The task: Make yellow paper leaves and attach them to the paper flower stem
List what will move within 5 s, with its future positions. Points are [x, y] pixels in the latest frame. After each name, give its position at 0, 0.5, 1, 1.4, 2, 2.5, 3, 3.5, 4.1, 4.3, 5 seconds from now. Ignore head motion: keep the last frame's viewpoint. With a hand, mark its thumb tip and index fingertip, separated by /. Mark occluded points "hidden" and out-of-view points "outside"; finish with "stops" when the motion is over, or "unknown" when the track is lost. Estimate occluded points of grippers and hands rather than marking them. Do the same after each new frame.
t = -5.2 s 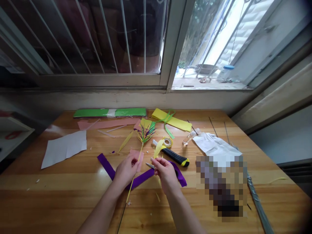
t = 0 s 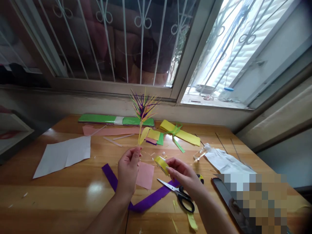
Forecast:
multicolored paper flower on a yellow stem: [140, 133] [137, 134] [144, 136] [146, 135] [147, 136] [148, 139] [149, 141] [142, 135] [126, 133] [127, 132] [129, 131]
yellow paper leaf: [144, 135] [142, 137] [151, 144] [150, 145] [156, 167] stops
roll of yellowish tape: [162, 164] [155, 166] [149, 164] [148, 170] [147, 173] [145, 182] [145, 181] [147, 175] [143, 175] [138, 175] [127, 175]
black-handled scissors: [178, 193] [178, 193] [174, 190] [179, 193] [178, 176] [169, 174] [167, 175] [165, 174] [159, 171] [157, 171] [180, 154]
left hand: [139, 147]/[141, 149] [148, 153]/[140, 149] [147, 157]/[144, 152] [149, 159]/[144, 151] [148, 162]/[146, 152] [149, 168]/[149, 154] [149, 167]/[149, 155] [145, 158]/[142, 149] [132, 154]/[128, 141] [133, 153]/[130, 144] [136, 155]/[132, 145]
right hand: [167, 168]/[165, 167] [158, 172]/[158, 172] [172, 186]/[171, 179] [190, 202]/[186, 198] [187, 190]/[187, 180] [180, 185]/[179, 177] [176, 179]/[177, 179] [174, 183]/[171, 174] [167, 176]/[163, 169] [165, 175]/[160, 169] [183, 158]/[181, 156]

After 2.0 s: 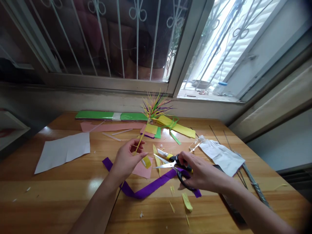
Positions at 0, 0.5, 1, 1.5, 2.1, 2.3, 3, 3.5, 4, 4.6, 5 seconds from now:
multicolored paper flower on a yellow stem: [145, 129] [147, 132] [147, 134] [140, 129] [125, 127] [126, 126] [128, 124] [136, 127] [128, 122] [117, 117] [113, 115]
roll of yellowish tape: [146, 162] [145, 169] [145, 169] [146, 164] [142, 164] [137, 164] [128, 165] stops
black-handled scissors: [175, 165] [166, 163] [164, 164] [162, 163] [157, 161] [155, 161] [176, 146] stops
left hand: [147, 152]/[144, 144] [148, 157]/[148, 145] [148, 157]/[148, 147] [144, 149]/[141, 142] [132, 146]/[127, 135] [132, 145]/[129, 137] [136, 146]/[132, 138] [140, 151]/[138, 140] [127, 134]/[131, 134] [116, 131]/[122, 129] [114, 130]/[120, 126]
right hand: [183, 175]/[183, 167] [176, 171]/[176, 164] [173, 167]/[174, 166] [171, 171]/[168, 163] [165, 165]/[161, 159] [163, 164]/[158, 159] [180, 149]/[178, 148] [140, 150]/[144, 147] [171, 148]/[170, 148] [161, 146]/[161, 148] [128, 175]/[128, 169]

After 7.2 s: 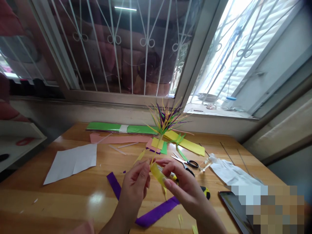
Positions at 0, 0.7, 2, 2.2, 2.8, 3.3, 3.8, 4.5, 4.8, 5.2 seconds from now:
multicolored paper flower on a yellow stem: [158, 143] [159, 143] [155, 141] [156, 141] [161, 140] [165, 139] [147, 134] [130, 159] [135, 158] [135, 156]
yellow paper leaf: [165, 190] [165, 190] [165, 190] [165, 190] [165, 190] [165, 190] [163, 177] [163, 173] [158, 164] [148, 149]
roll of yellowish tape: [158, 175] [159, 176] [159, 177] [159, 177] [154, 176] [162, 177] [151, 179] [114, 186] [119, 195] [116, 204]
left hand: [151, 163]/[156, 165] [153, 164]/[156, 168] [149, 162]/[144, 163] [151, 164]/[145, 168] [141, 162]/[138, 163] [148, 162]/[144, 160] [143, 161]/[136, 160] [132, 190]/[128, 183] [135, 195]/[131, 187] [133, 194]/[133, 183]
right hand: [165, 179]/[164, 180] [163, 180]/[164, 181] [162, 183]/[163, 182] [162, 183]/[163, 183] [152, 190]/[147, 182] [179, 162]/[175, 157] [169, 182]/[168, 177] [163, 168]/[164, 165] [159, 164]/[166, 156] [142, 161]/[145, 151]

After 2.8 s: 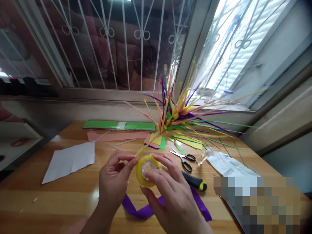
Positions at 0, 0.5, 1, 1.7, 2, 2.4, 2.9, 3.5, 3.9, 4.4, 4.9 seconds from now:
multicolored paper flower on a yellow stem: [157, 135] [161, 134] [143, 130] [127, 155] [132, 154] [131, 151] [126, 153] [120, 157] [102, 159] [65, 159] [52, 167]
yellow paper leaf: [163, 183] [163, 183] [161, 171] [161, 167] [154, 158] [144, 144] [141, 150] [156, 153] [155, 163] stops
roll of yellowish tape: [148, 171] [155, 170] [145, 171] [112, 181] [117, 190] [113, 198] [104, 201] [62, 174] [62, 174] [74, 168] [90, 174]
long purple paper strip: [146, 211] [146, 211] [146, 211] [146, 211] [146, 211] [146, 211] [146, 211] [146, 211] [146, 211] [146, 211] [126, 169]
white paper sheet: [69, 161] [69, 161] [69, 161] [69, 161] [69, 161] [69, 161] [69, 161] [69, 161] [69, 161] [69, 161] [71, 177]
left hand: [138, 158]/[134, 158] [144, 157]/[141, 156] [139, 157]/[132, 156] [130, 185]/[126, 178] [133, 189]/[129, 182] [130, 189]/[130, 178] [131, 186]/[130, 184] [124, 176]/[129, 175] [112, 178]/[114, 178] [76, 179]/[80, 175] [79, 180]/[72, 178]
right hand: [149, 184]/[143, 177] [175, 156]/[171, 151] [167, 176]/[166, 171] [160, 162]/[162, 159] [155, 159]/[162, 150] [139, 157]/[141, 147] [138, 158]/[140, 149] [156, 157]/[158, 153] [159, 167]/[161, 167] [82, 176]/[81, 170] [101, 167]/[100, 173]

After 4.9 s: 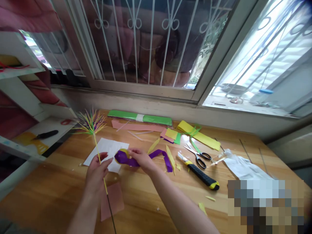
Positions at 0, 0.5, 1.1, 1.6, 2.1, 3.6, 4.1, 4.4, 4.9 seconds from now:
multicolored paper flower on a yellow stem: [96, 144] [137, 143] [131, 142] [147, 144] [150, 143] [166, 142] [170, 144] [171, 142] [173, 141]
yellow paper leaf: [170, 157] [170, 157] [170, 157] [170, 157] [172, 154] [182, 148] [183, 142] [181, 145] [180, 149]
roll of yellowish tape: [124, 154] [161, 160] [189, 174] [180, 192] [180, 192] hidden hidden hidden hidden
long purple paper strip: [152, 155] [163, 163] [141, 185] stops
left hand: [114, 157]/[108, 155] [152, 157]/[144, 158] [136, 154]/[136, 154] [152, 159]/[153, 154] [153, 160]/[152, 155] [168, 161]/[166, 157] [177, 166]/[170, 159] [172, 163]/[172, 162] [176, 169]/[172, 162]
right hand: [127, 150]/[126, 155] [162, 161]/[161, 163] [194, 177]/[195, 179] [176, 170]/[179, 173] [180, 164]/[179, 166] [186, 154]/[185, 153] [182, 152]/[183, 152] [179, 155]/[180, 158] [177, 159]/[177, 162]

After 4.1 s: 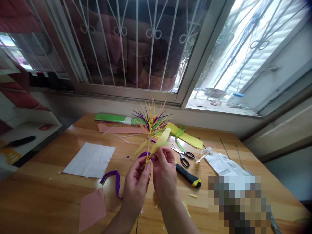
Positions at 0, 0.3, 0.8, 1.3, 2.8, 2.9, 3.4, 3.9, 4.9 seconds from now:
multicolored paper flower on a yellow stem: [149, 143] [150, 142] [152, 141] [150, 143] [146, 146] [144, 147] [139, 146] [138, 148] [144, 147]
yellow paper leaf: [161, 141] [159, 143] [158, 147] [156, 149] [123, 154] [127, 154] [127, 149] [127, 149] [133, 153]
roll of yellowish tape: hidden hidden hidden hidden hidden hidden [163, 191] [164, 184] [162, 171]
left hand: [153, 164]/[150, 158] [149, 162]/[151, 161] [152, 167]/[152, 161] [152, 169]/[150, 161] [146, 170]/[147, 173] [145, 168]/[146, 167] [138, 166]/[141, 161] [139, 166]/[140, 162] [145, 170]/[146, 166]
right hand: [158, 150]/[160, 150] [156, 154]/[158, 156] [154, 158]/[155, 161] [153, 160]/[155, 164] [138, 170]/[136, 167] [143, 168]/[143, 161] [165, 204]/[164, 195] [167, 191]/[167, 189] [170, 162]/[159, 162]

